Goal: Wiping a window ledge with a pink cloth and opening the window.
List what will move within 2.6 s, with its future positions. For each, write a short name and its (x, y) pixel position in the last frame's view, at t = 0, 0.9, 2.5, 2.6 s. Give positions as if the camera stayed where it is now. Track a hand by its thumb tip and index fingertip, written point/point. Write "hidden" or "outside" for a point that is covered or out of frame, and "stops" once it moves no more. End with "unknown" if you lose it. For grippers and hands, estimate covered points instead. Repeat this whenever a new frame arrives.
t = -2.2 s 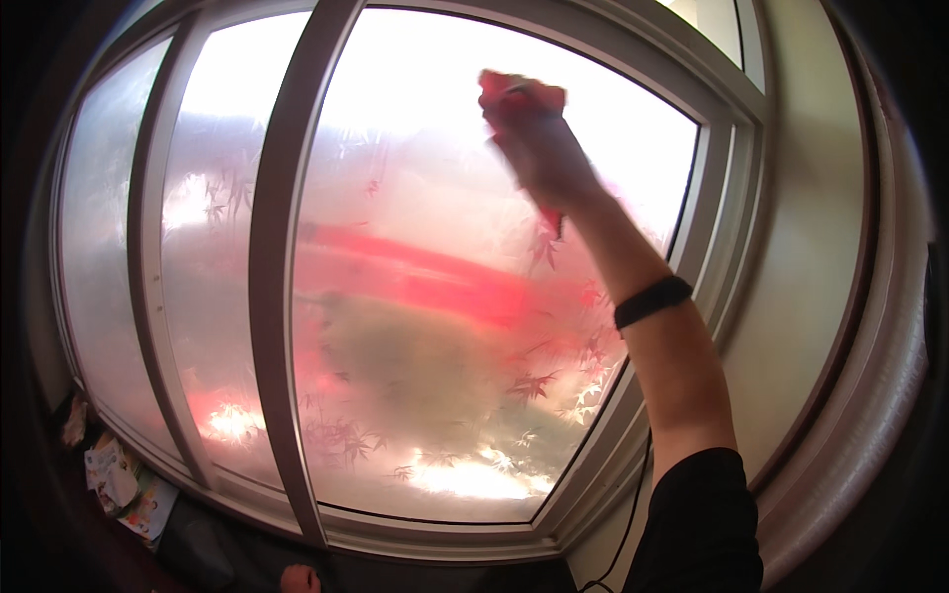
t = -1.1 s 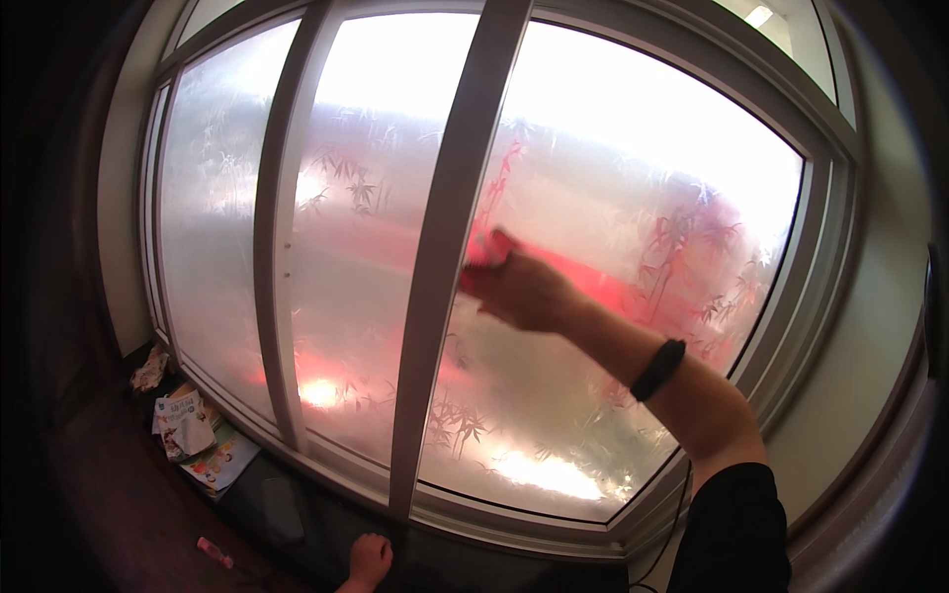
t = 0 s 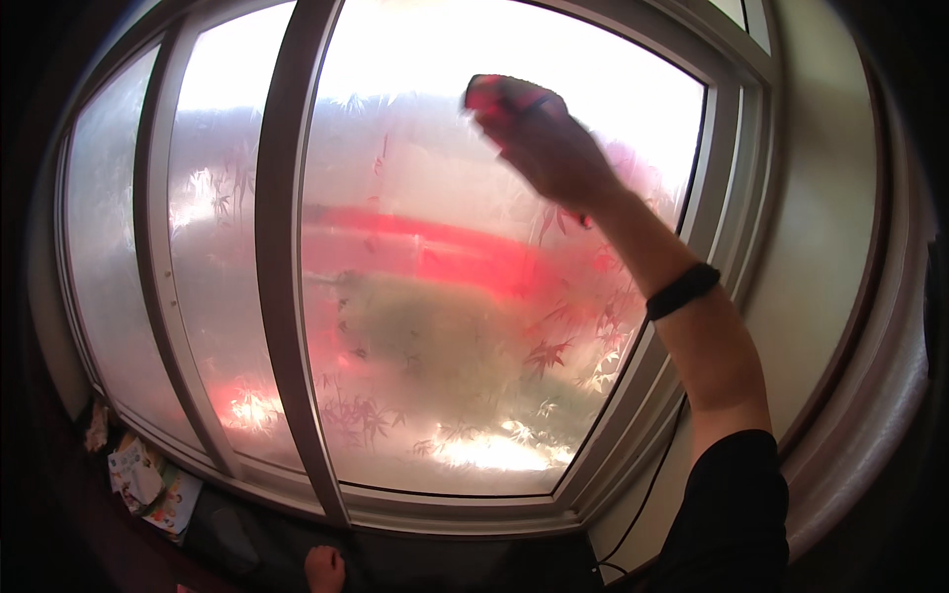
pink and white cloth: (507, 101) (650, 321) (619, 148) (622, 130)
right hand: (524, 125)/(510, 92) (586, 339)/(617, 308) (573, 174)/(585, 127) (576, 153)/(589, 107)

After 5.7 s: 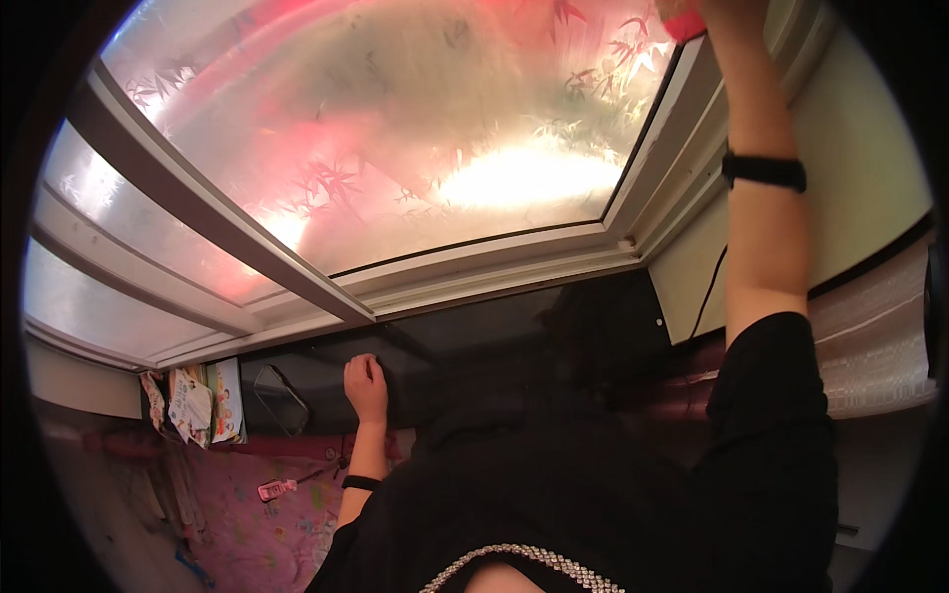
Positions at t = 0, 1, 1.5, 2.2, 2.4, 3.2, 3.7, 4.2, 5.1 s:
pink and white cloth: (684, 18) (612, 245) (482, 259) (541, 284) (626, 285) (454, 354) (619, 292) (548, 317) (557, 314)
left hand: (372, 360)/(373, 360) (373, 359)/(374, 360) (372, 360)/(372, 360) (375, 359)/(375, 361) (378, 359)/(379, 361) (377, 360)/(377, 361) (377, 360)/(377, 360) (302, 366)/(291, 364) (284, 380)/(252, 389)

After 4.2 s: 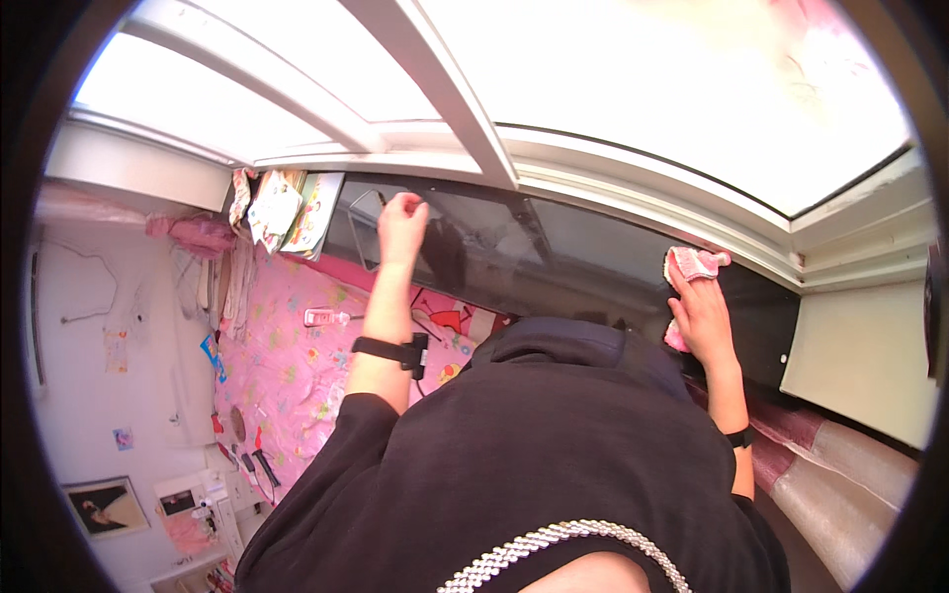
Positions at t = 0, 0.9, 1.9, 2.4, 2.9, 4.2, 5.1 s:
pink and white cloth: (690, 279) (698, 282) (661, 265) (641, 284) (561, 246) (581, 228) (534, 227)
left hand: (407, 208)/(396, 202) (382, 216)/(342, 215) (560, 270)/(567, 238) (613, 331)/(638, 300) (503, 250)/(506, 238) (601, 252)/(593, 230) (379, 231)/(334, 211)
right hand: (672, 303)/(672, 262) (680, 307)/(682, 269) (639, 295)/(631, 262) (692, 317)/(692, 287) (711, 333)/(719, 308) unknown

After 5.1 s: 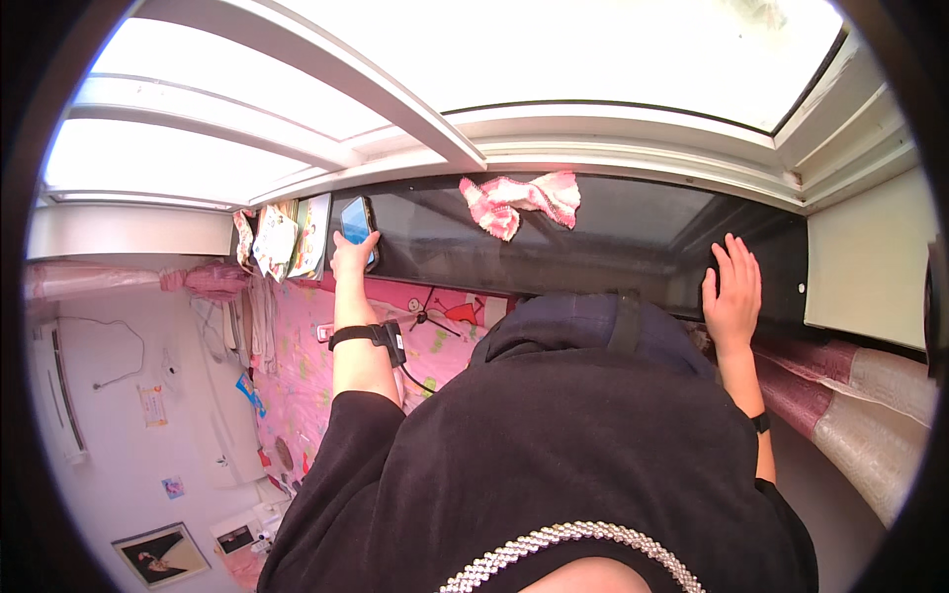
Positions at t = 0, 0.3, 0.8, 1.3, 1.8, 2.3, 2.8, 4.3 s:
pink and white cloth: (519, 199) (519, 199) (537, 199) (613, 232) (606, 235) (758, 286) (644, 246) (775, 245)
left hand: (379, 234)/(334, 224) (360, 240)/(322, 238) (514, 231)/(507, 197) (544, 228)/(556, 199) (407, 208)/(394, 201) stops
right hand: (716, 271)/(720, 246) (718, 271)/(721, 246) (718, 273)/(721, 248) (679, 262)/(695, 226) (576, 258)/(589, 213) (769, 309)/(764, 277) (633, 286)/(626, 256) (757, 248)/(764, 224)

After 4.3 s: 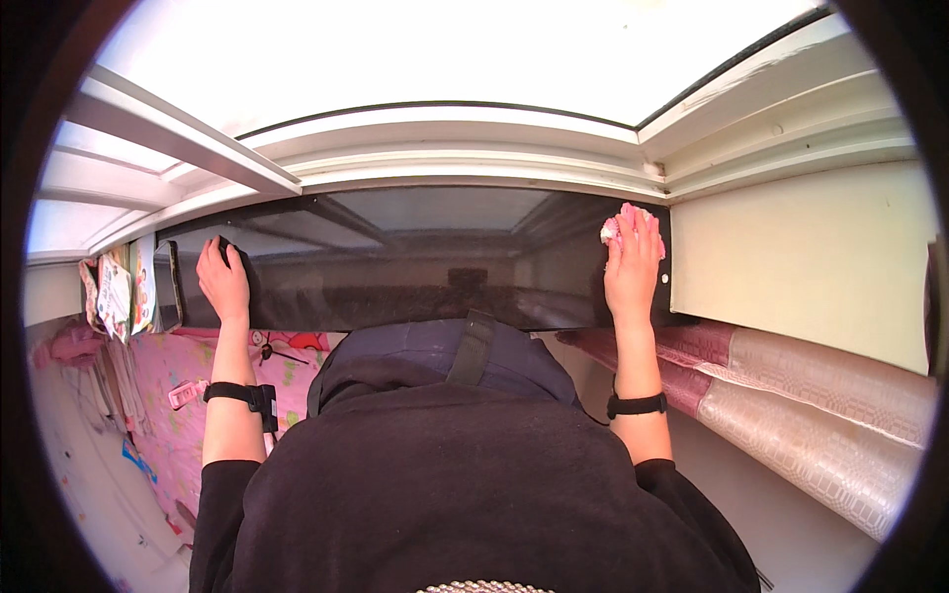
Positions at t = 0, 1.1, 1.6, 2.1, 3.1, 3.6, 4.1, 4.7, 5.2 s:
pink and white cloth: (630, 233) (631, 218) (612, 220) (546, 219) (499, 207) (569, 207) (487, 211) (614, 212) (630, 208)
left hand: (228, 246)/(214, 236) (228, 247)/(214, 236) (252, 243)/(250, 230) (352, 226)/(357, 203) (347, 216)/(349, 178) (345, 217)/(348, 178) unknown
right hand: (610, 239)/(618, 215) (616, 219)/(622, 200) (606, 224)/(610, 202) (545, 238)/(537, 212) (490, 229)/(481, 205) (552, 220)/(552, 195) (481, 236)/(471, 210) (606, 220)/(611, 196) (622, 207)/(634, 198)

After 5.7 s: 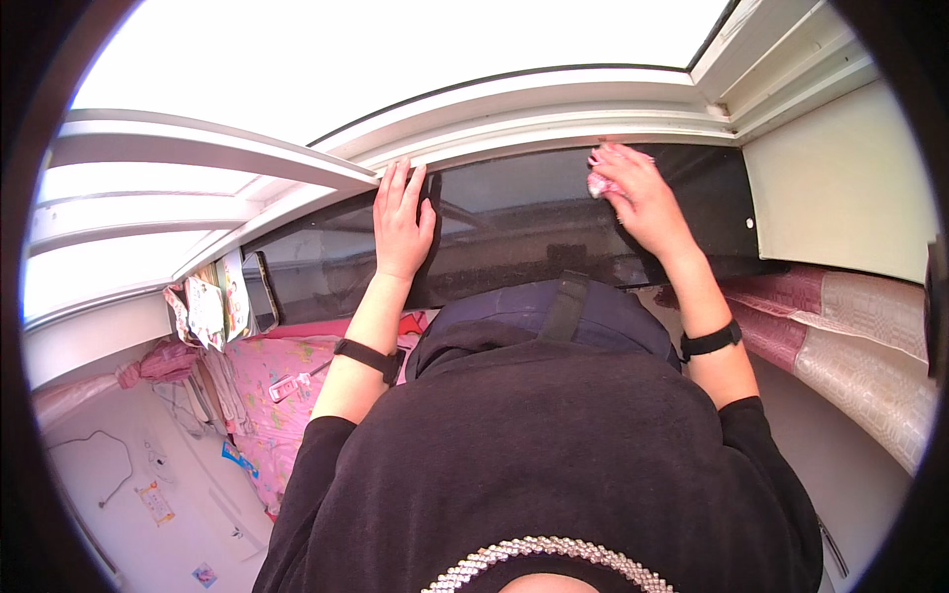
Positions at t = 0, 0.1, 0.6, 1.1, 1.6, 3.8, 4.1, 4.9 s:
pink and white cloth: (609, 173) (640, 164) (721, 155) (608, 165) (675, 146) (601, 147) (628, 145) (585, 152)
right hand: (608, 190)/(598, 167) (641, 180)/(631, 154) (715, 154)/(722, 141) (618, 182)/(605, 157) (675, 152)/(671, 126) (603, 151)/(593, 132) (637, 150)/(625, 127) (595, 150)/(583, 129)

